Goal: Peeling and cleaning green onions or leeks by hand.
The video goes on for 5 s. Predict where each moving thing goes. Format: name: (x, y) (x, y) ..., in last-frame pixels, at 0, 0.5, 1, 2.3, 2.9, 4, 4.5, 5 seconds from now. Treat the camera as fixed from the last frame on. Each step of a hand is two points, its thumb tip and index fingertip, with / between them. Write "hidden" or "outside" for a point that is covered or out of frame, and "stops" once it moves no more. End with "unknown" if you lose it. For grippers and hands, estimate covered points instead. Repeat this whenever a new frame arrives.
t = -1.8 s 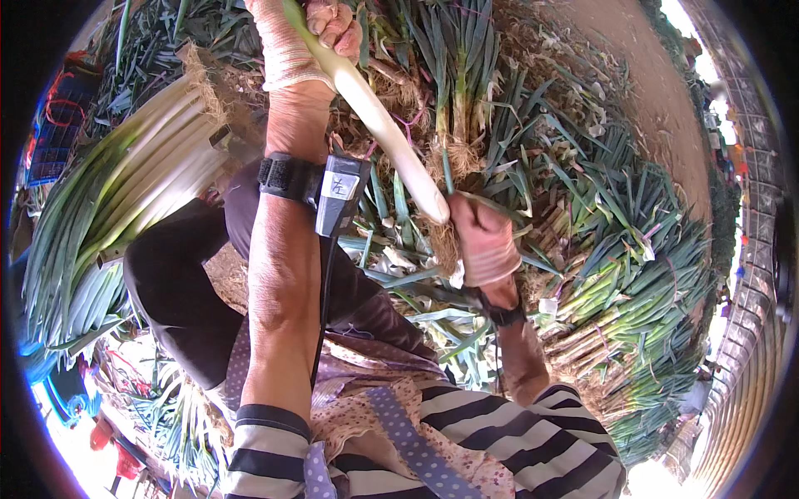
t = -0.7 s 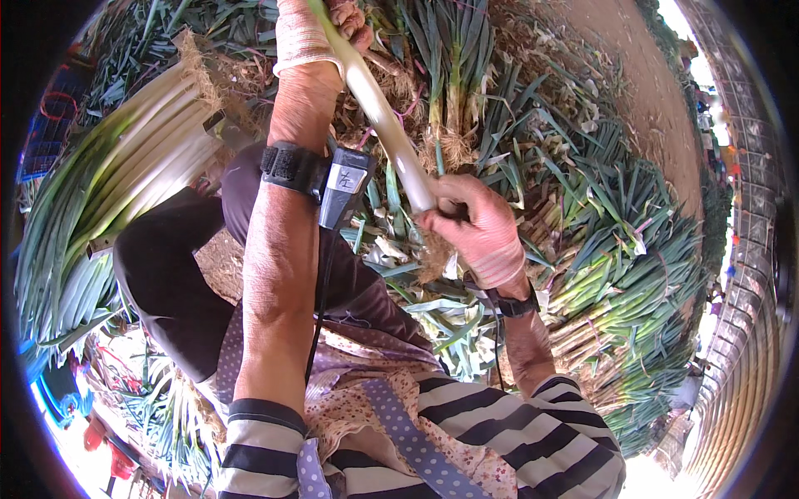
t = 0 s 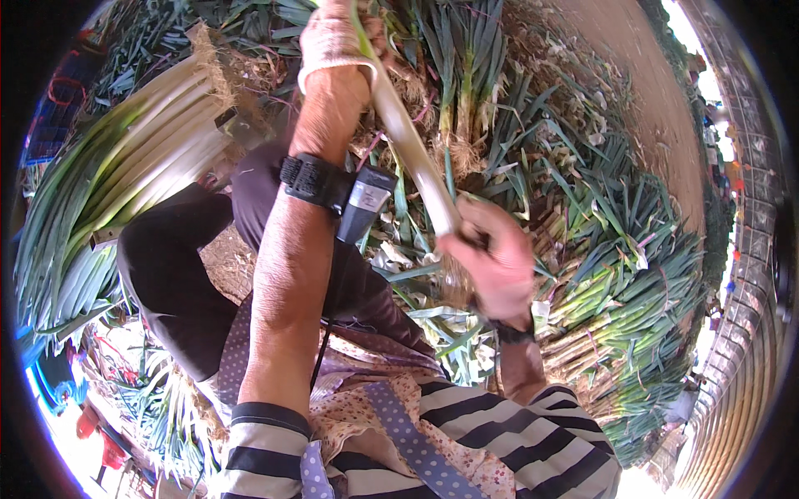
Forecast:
long peeled leek with roots: (385, 95) (406, 87) (403, 86) (394, 88) (384, 69) (374, 62) (374, 75) (386, 87)
left hand: outside/(348, 8) outside outside outside outside outside outside/(334, 7) outside/(320, 5)
right hand: (438, 247)/(467, 201) (427, 173)/(470, 97) (413, 164)/(425, 105) (621, 379)/(642, 359) (423, 186)/(451, 123) (423, 181)/(437, 140) (427, 199)/(438, 171) (519, 234)/(519, 192)

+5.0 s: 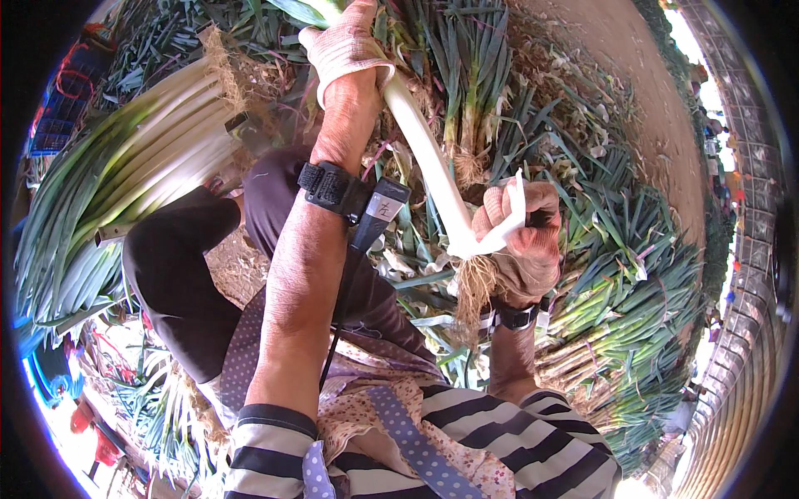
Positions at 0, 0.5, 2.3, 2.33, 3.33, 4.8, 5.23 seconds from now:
long peeled leek with roots: (399, 100) (387, 98) (369, 93) (368, 91) (358, 93) (85, 120) (96, 221)
left hand: (372, 6)/(339, 16) outside/(326, 12) outside/(334, 5) outside/(334, 4) outside/(325, 11) unknown
right hand: (522, 243)/(523, 204) (498, 300)/(503, 260) (426, 234)/(440, 185) (424, 232)/(441, 185) (407, 228)/(428, 203) (279, 109)/(266, 70) (216, 133)/(203, 112)

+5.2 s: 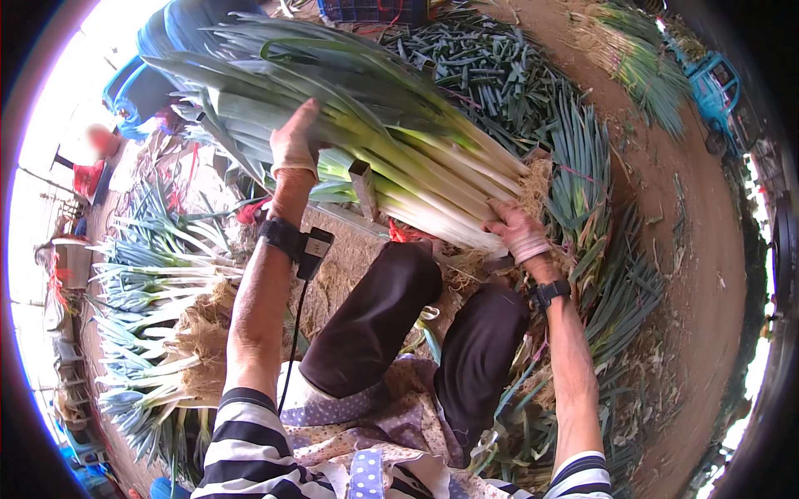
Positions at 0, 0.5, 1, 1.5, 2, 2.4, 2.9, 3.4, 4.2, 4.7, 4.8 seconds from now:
long peeled leek with roots: (356, 141) (371, 166) (379, 162) (380, 174) (382, 184) (373, 190) (349, 177) (356, 166) (351, 173) (381, 179) (384, 173)
left hand: (311, 104)/(316, 102) (326, 130)/(327, 136) (333, 108)/(338, 116) (324, 119)/(332, 132) (334, 140)/(339, 150) (320, 147)/(328, 157) (288, 104)/(242, 98) (298, 102)/(303, 76) (249, 87)/(253, 93) (341, 152)/(342, 134) (361, 154)/(368, 134)
right hand: (486, 227)/(491, 200) (488, 236)/(497, 223) (484, 235)/(502, 217) (498, 225)/(505, 211) (496, 243)/(504, 227) (501, 237)/(504, 234) (497, 247)/(509, 234) (494, 247)/(507, 231) stops

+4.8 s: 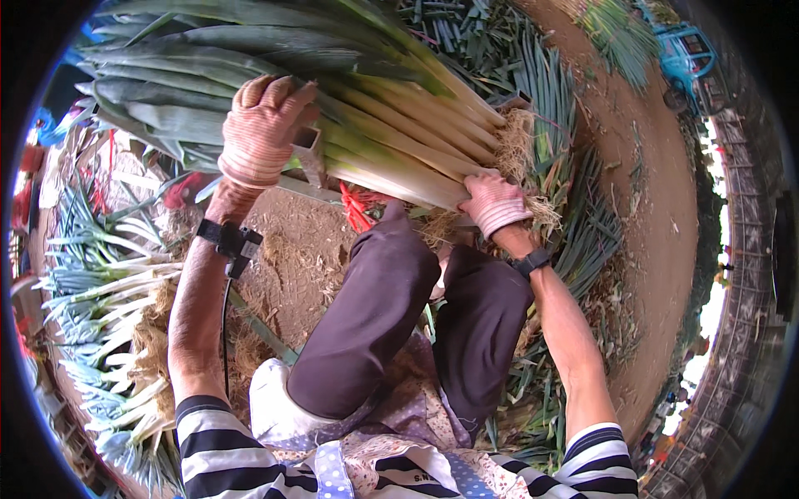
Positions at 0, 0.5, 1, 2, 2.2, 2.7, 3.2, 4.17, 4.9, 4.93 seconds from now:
thick leek with broad leaves: hidden hidden hidden hidden hidden hidden (552, 301) (567, 301) (576, 278) (586, 284)
left hand: (301, 113)/(310, 85) (316, 119)/(320, 98) (313, 122)/(308, 111) (352, 90)/(364, 52) (352, 92)/(365, 55) (346, 80)/(361, 51) (431, 9)/(441, 4) (616, 318)/(608, 319) (605, 304)/(599, 307) (606, 305)/(599, 308)
right hand: (462, 205)/(475, 186) (463, 187)/(472, 174) (454, 188)/(463, 181) (462, 159)/(482, 142) (461, 142)/(474, 129) (464, 155)/(470, 144) (480, 358)/(477, 356) (502, 319)/(502, 322) (541, 295)/(532, 291) (553, 307)/(544, 299)

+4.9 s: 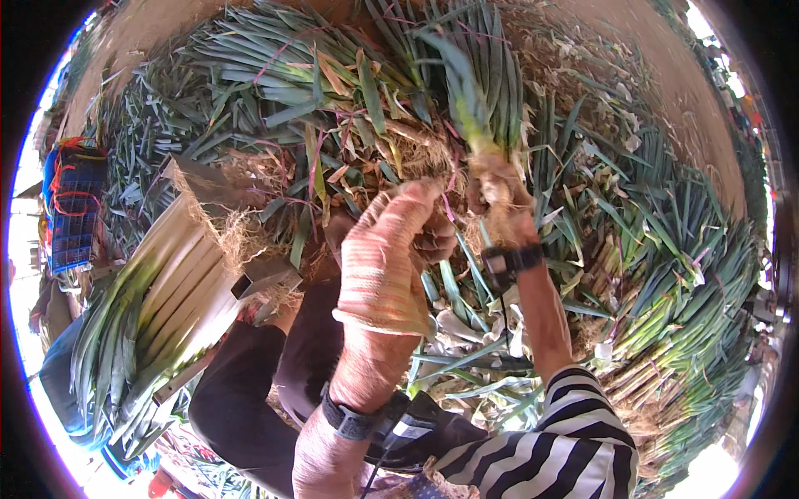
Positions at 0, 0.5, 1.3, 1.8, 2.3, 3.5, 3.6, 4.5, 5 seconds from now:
thick leek with broad leaves: (472, 119) (553, 209) (586, 195) (457, 247) (438, 232) (379, 190) (359, 190) (421, 231) (388, 221)
left hand: (420, 187)/(433, 190) (466, 164)/(466, 171) (527, 260)/(521, 255) (432, 128)/(478, 128) (376, 172)/(443, 159) (259, 177)/(336, 152) (244, 179)/(321, 148) (332, 177)/(411, 144) (266, 216)/(374, 160)
right hand: (487, 175)/(473, 175) (541, 291)/(519, 293) (573, 319)/(514, 311) (499, 357)/(479, 301) (575, 258)/(565, 280) (507, 334)/(498, 328) (536, 357)/(529, 354) (523, 304)/(530, 306) (549, 344)/(566, 326)

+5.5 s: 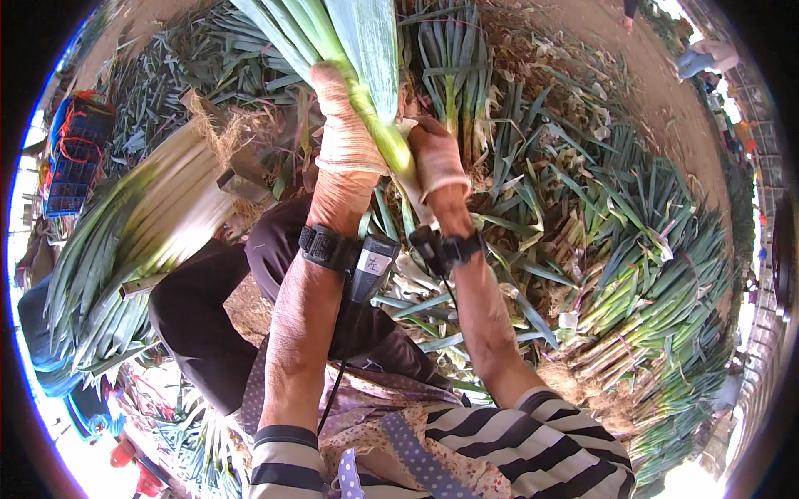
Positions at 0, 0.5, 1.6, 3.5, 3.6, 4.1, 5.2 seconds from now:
thick leek with broad leaves: (366, 106) (375, 99) (341, 133) (345, 115) (349, 111) stops
left hand: (308, 69)/(391, 64) (313, 60)/(387, 63) (252, 50)/(336, 56) (305, 60)/(319, 63) (300, 57)/(320, 63) (315, 60)/(328, 68) (311, 62)/(321, 74)
right hand: (410, 144)/(408, 131) (420, 151)/(418, 145) (477, 329)/(492, 316) (408, 238)/(424, 216) (415, 226)/(435, 202) (407, 234)/(417, 220) (444, 268)/(464, 260)

